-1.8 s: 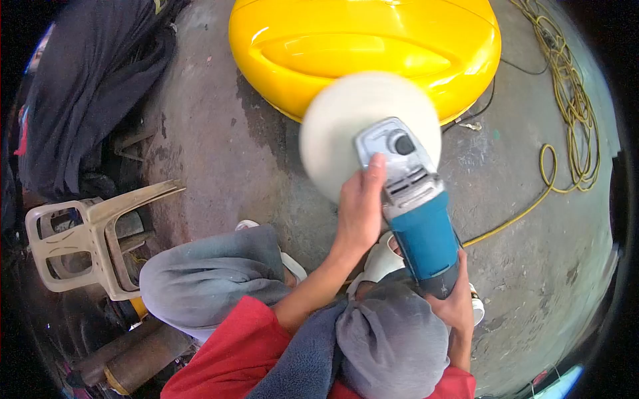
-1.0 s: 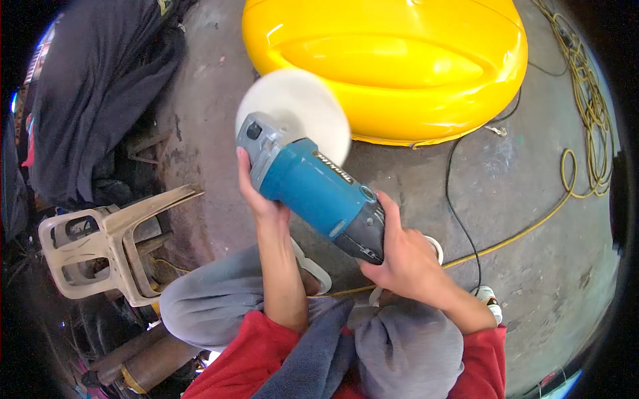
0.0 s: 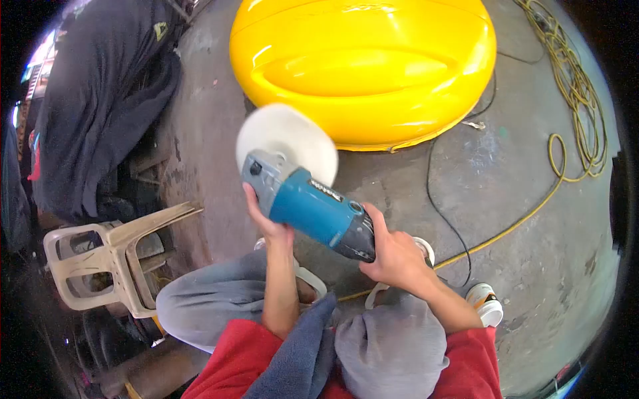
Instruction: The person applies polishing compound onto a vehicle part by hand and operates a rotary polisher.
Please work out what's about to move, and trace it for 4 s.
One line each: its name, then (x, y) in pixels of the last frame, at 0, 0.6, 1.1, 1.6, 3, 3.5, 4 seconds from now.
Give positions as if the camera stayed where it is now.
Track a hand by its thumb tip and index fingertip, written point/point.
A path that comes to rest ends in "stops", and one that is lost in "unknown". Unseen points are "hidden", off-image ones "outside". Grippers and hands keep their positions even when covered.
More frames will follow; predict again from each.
teal rotary polisher with white pad: (295, 190) (444, 197) (344, 209) (422, 197) (309, 198) (425, 193) (284, 184)
left hand: (243, 186)/(266, 167) (426, 176)/(426, 179) (294, 193)/(314, 172) (383, 161)/(397, 161) (259, 191)/(278, 172) (397, 171)/(408, 185) (233, 177)/(255, 157)
right hand: (365, 260)/(372, 203) (438, 290)/(461, 249) (402, 283)/(411, 235) (449, 302)/(478, 250) (376, 251)/(374, 206) (427, 281)/(454, 241) (351, 238)/(349, 186)

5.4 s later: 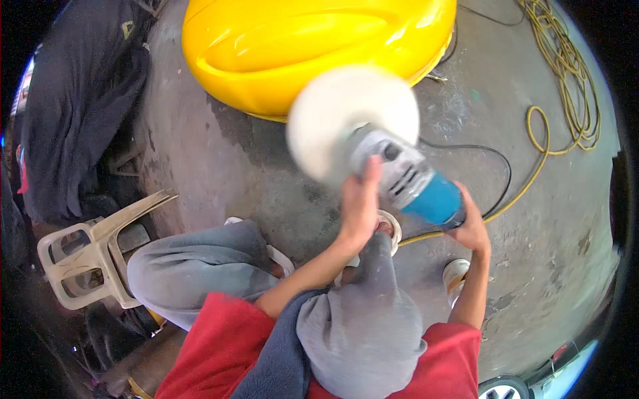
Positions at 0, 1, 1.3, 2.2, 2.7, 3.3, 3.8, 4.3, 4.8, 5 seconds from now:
teal rotary polisher with white pad: (391, 168) (429, 143) (306, 181) (269, 177) (404, 126) (264, 172) (366, 167) (290, 163) (431, 145) (380, 167)
left hand: (367, 156)/(377, 158) (415, 110)/(414, 139) (261, 166)/(278, 155) (222, 158)/(244, 146) (359, 93)/(376, 134) (222, 173)/(244, 158) (308, 171)/(340, 155) (240, 176)/(264, 155) (398, 143)/(418, 133) (335, 175)/(360, 158)
right hand: (444, 228)/(448, 181) (442, 252)/(463, 197) (377, 248)/(385, 197) (342, 261)/(362, 194) (428, 281)/(472, 220) (355, 232)/(348, 172) (450, 207)/(440, 163) (389, 184)/(366, 143) (497, 183)/(487, 140) (466, 185)/(447, 146)

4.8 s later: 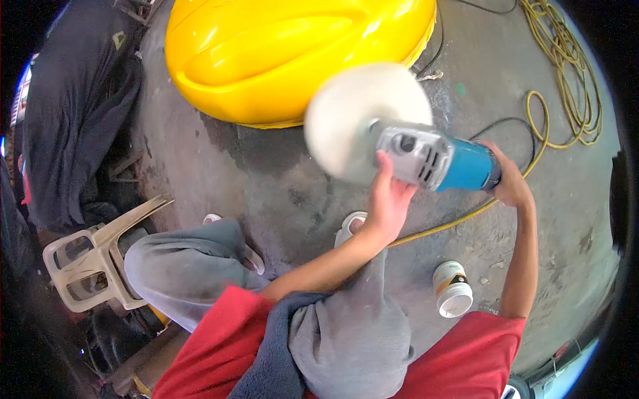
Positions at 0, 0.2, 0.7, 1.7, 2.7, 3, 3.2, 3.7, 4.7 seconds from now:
teal rotary polisher with white pad: (414, 152) (360, 176) (397, 171) (256, 193) (377, 158) (399, 148) (333, 191) (399, 156) (288, 171)
left hand: (372, 155)/(399, 141) (311, 187)/(340, 167) (343, 171)/(372, 156) (202, 195)/(226, 173) (338, 144)/(342, 143) (387, 134)/(376, 142) (311, 188)/(309, 185) (399, 149)/(388, 148) (231, 164)/(257, 160)
right hand: (487, 188)/(477, 144) (454, 191)/(432, 152) (474, 204)/(464, 158) (332, 250)/(331, 200) (420, 271)/(446, 212) (422, 265)/(451, 212) (393, 278)/(403, 224) (392, 257)/(415, 217) (362, 274)/(383, 207)

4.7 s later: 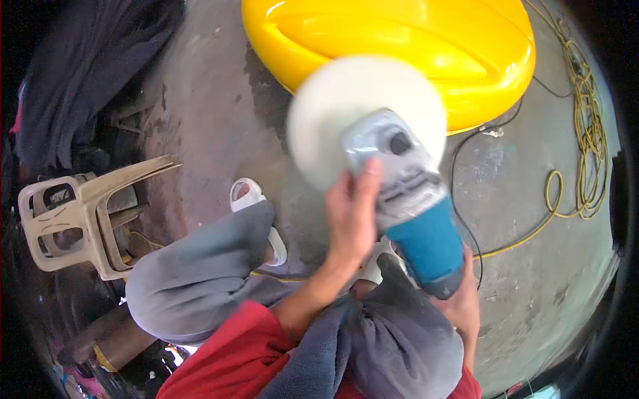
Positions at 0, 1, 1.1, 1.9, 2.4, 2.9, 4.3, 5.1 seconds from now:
teal rotary polisher with white pad: (399, 185) (268, 150) (262, 137) (221, 97) (232, 115) (253, 130) (272, 145) (233, 115)
left hand: (365, 162)/(373, 163) (219, 140)/(249, 123) (207, 125)/(238, 108) (181, 78)/(204, 69) (187, 91)/(207, 84) (203, 108)/(220, 102) (222, 136)/(249, 123) (196, 96)/(218, 89)
right hand: (426, 293)/(460, 238) (334, 230)/(340, 166) (325, 219)/(334, 153) (260, 164)/(277, 108) (264, 196)/(291, 145) (267, 212)/(304, 172) (343, 207)/(338, 157) (282, 182)/(296, 132)

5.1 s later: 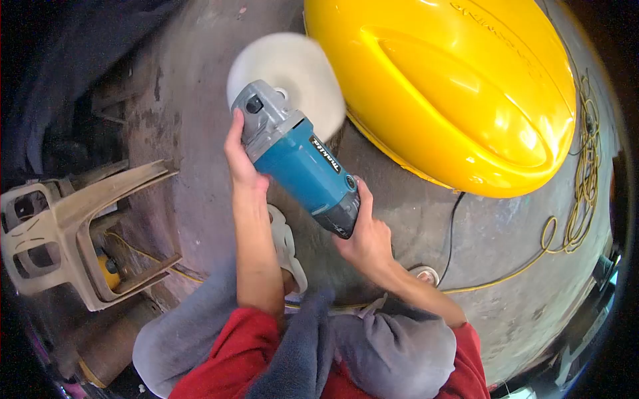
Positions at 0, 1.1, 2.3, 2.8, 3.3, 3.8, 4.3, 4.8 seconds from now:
teal rotary polisher with white pad: (288, 142) (270, 42) (260, 76) (374, 23) (271, 11) (264, 20) (279, 4) (258, 3)
left hand: (236, 106)/(264, 98) outside (207, 44)/(230, 38) outside outside outside outside outside
right hand: (339, 232)/(366, 178) (271, 155)/(333, 95) (271, 185)/(323, 121) (291, 163)/(400, 119) (224, 133)/(310, 88) (213, 144)/(308, 98) (201, 106)/(310, 79) (186, 103)/(297, 66)

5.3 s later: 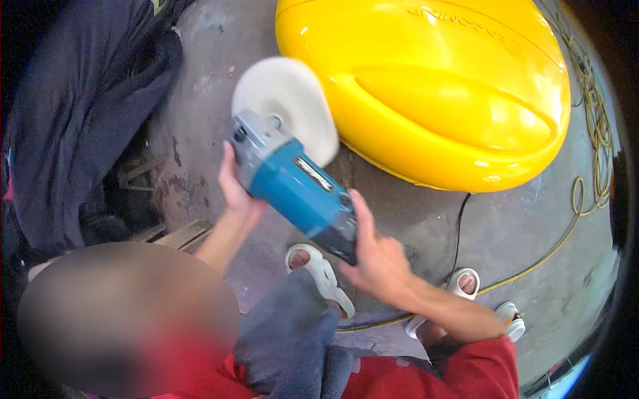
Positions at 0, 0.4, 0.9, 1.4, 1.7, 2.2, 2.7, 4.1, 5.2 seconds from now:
teal rotary polisher with white pad: (285, 165) (442, 249) (447, 263) (483, 271) (484, 269) (426, 262) (467, 256) (518, 260) (544, 258)
left hand: (225, 142)/(264, 135) (400, 254)/(423, 231) (411, 265)/(413, 233) (467, 260)/(461, 230) (467, 258)/(459, 233) (376, 266)/(389, 232) (433, 266)/(439, 240) (529, 250)/(514, 244) (554, 261)/(540, 260)
right hand: (343, 263)/(363, 193) (483, 313)/(499, 262) (467, 317)/(491, 275) (480, 332)/(507, 291) (483, 329)/(512, 290) (479, 299)/(487, 262) (505, 287)/(514, 252) (503, 319)/(525, 280) (551, 333)/(564, 282)

